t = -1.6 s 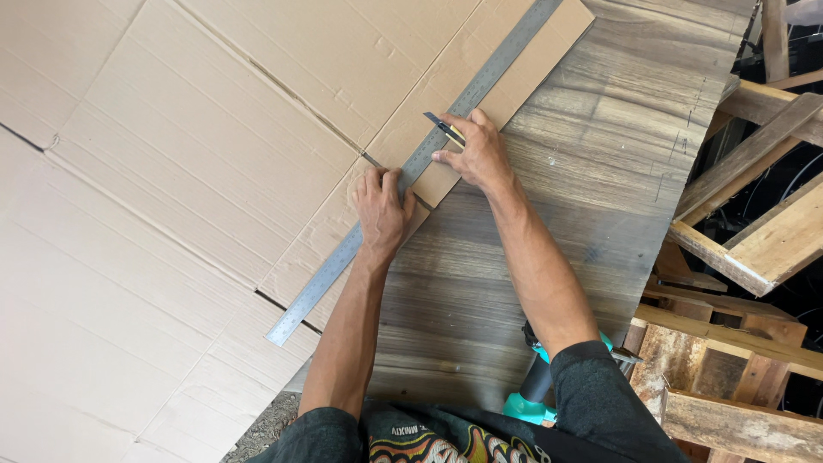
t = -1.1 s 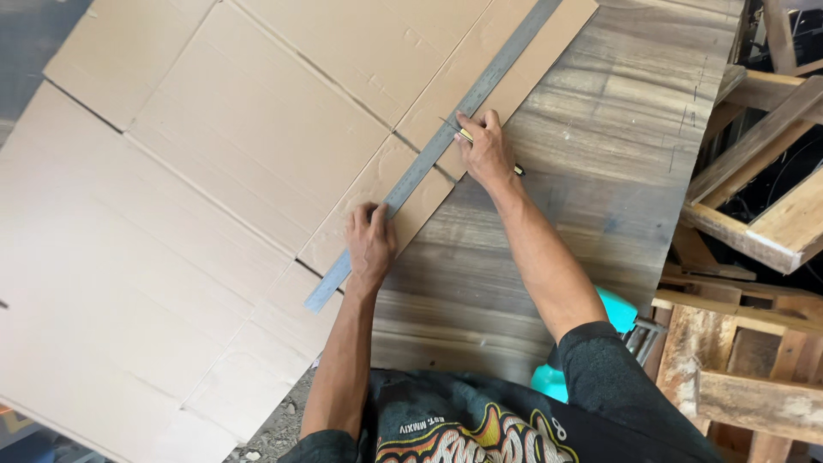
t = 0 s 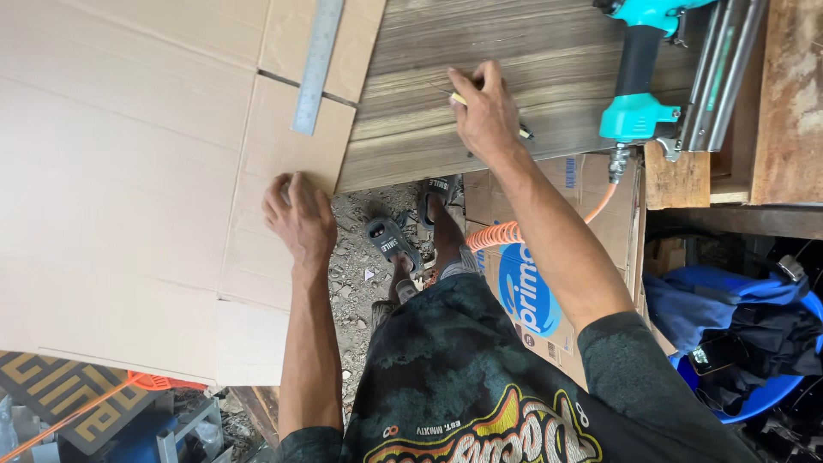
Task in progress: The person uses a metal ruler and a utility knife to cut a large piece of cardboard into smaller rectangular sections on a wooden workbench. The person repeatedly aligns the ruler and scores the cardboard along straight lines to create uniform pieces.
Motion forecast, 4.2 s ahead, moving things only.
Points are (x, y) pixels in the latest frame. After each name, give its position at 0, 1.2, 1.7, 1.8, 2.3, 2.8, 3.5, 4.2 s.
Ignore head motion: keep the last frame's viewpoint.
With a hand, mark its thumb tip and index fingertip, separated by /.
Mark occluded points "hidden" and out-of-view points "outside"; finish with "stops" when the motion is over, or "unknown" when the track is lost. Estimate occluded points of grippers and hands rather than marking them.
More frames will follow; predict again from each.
long metal ruler: (320, 51) outside outside outside outside outside outside outside
yellow utility knife: (478, 109) (370, 62) outside outside outside outside outside outside
left hand: (319, 194)/(302, 175) (322, 122)/(304, 122) (312, 119)/(302, 121) (311, 121)/(300, 122) (315, 104)/(295, 99) (314, 104)/(298, 101) outside outside
right hand: (451, 103)/(451, 73) (356, 67)/(335, 36) outside outside outside outside outside outside

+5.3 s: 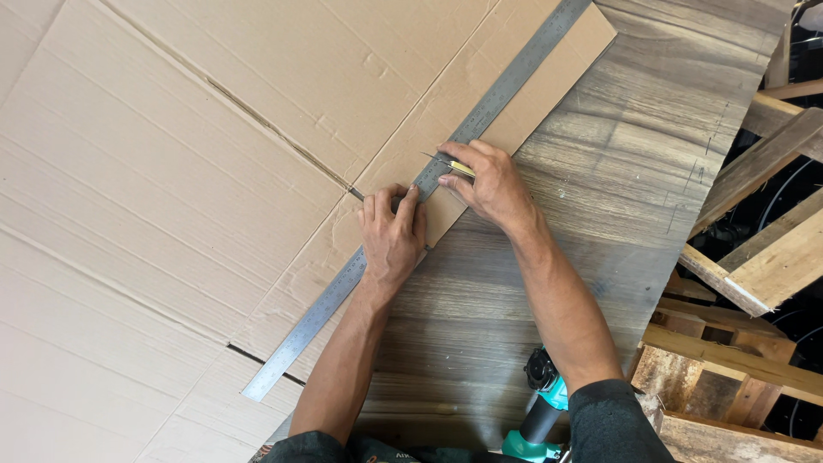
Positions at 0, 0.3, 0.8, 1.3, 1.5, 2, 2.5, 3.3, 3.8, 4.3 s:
long metal ruler: (431, 176) (431, 176) (432, 175) (431, 174) (430, 175) (431, 175) (433, 175) (422, 188) (399, 223) (375, 257)
yellow utility knife: (463, 168) (462, 167) (464, 167) (463, 167) (462, 167) (464, 165) (464, 164) (461, 169) (355, 288) (310, 356)
left hand: (420, 203)/(416, 189) (419, 202)/(415, 189) (421, 203)/(417, 190) (421, 204)/(417, 189) (419, 204)/(416, 190) (419, 204)/(416, 191) (419, 204)/(417, 191) (389, 241)/(390, 231) (280, 366)/(261, 359) (264, 402)/(240, 390)
right hand: (438, 179)/(437, 150) (436, 179)/(435, 148) (438, 178)/(436, 148) (438, 178)/(436, 148) (438, 177)/(436, 147) (439, 176)/(437, 149) (440, 177)/(438, 149) (442, 178)/(437, 149) (341, 305)/(326, 281) (295, 368)/(281, 348)

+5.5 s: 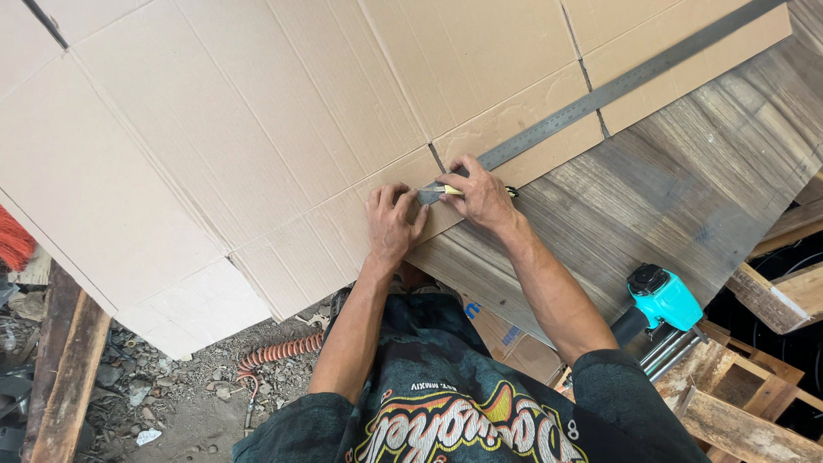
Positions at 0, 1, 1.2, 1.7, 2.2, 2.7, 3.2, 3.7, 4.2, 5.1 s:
long metal ruler: (620, 86) (620, 85) (620, 85) (616, 87) (614, 87) (626, 84) (630, 83) (653, 67) stops
yellow utility knife: (460, 190) (457, 187) (457, 187) (456, 187) (456, 188) (468, 182) (628, 121) (688, 66) (693, 57) (691, 59)
left hand: (426, 207)/(417, 193) (426, 204)/(414, 192) (425, 204)/(414, 192) (426, 204)/(408, 196) (425, 205)/(410, 197) (441, 205)/(440, 201) (556, 154)/(559, 142) (635, 91)/(642, 70) (652, 73)/(654, 63) (646, 76)/(640, 76)
right hand: (440, 198)/(438, 180) (440, 198)/(436, 178) (439, 198)/(436, 178) (440, 198)/(439, 179) (440, 198)/(440, 181) (445, 189)/(446, 170) (608, 120)/(621, 102) (671, 65)/(682, 37) stops

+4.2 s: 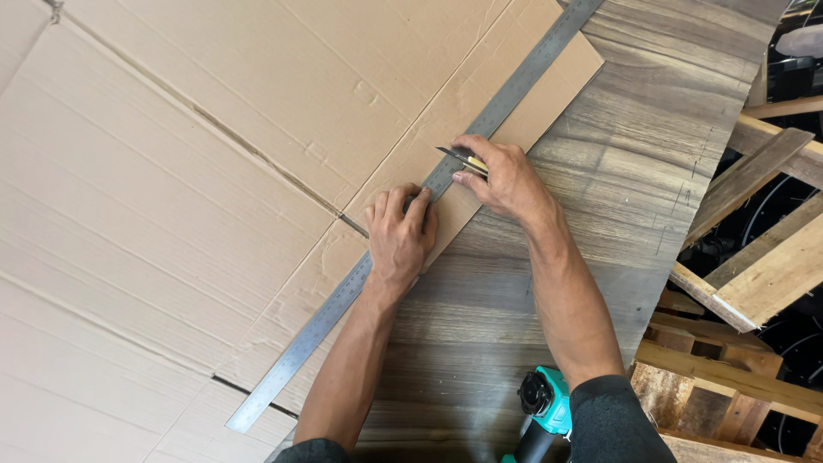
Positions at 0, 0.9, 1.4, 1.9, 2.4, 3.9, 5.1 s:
long metal ruler: (431, 190) (430, 192) (420, 206) stops
yellow utility knife: (476, 163) (476, 163) (463, 198) (450, 200) (449, 197) stops
left hand: (432, 203)/(429, 191) (428, 206)/(420, 209) (413, 226)/(410, 219) stops
right hand: (453, 172)/(448, 140) (454, 174)/(450, 143) (444, 193)/(431, 176) (434, 205)/(421, 181) stops

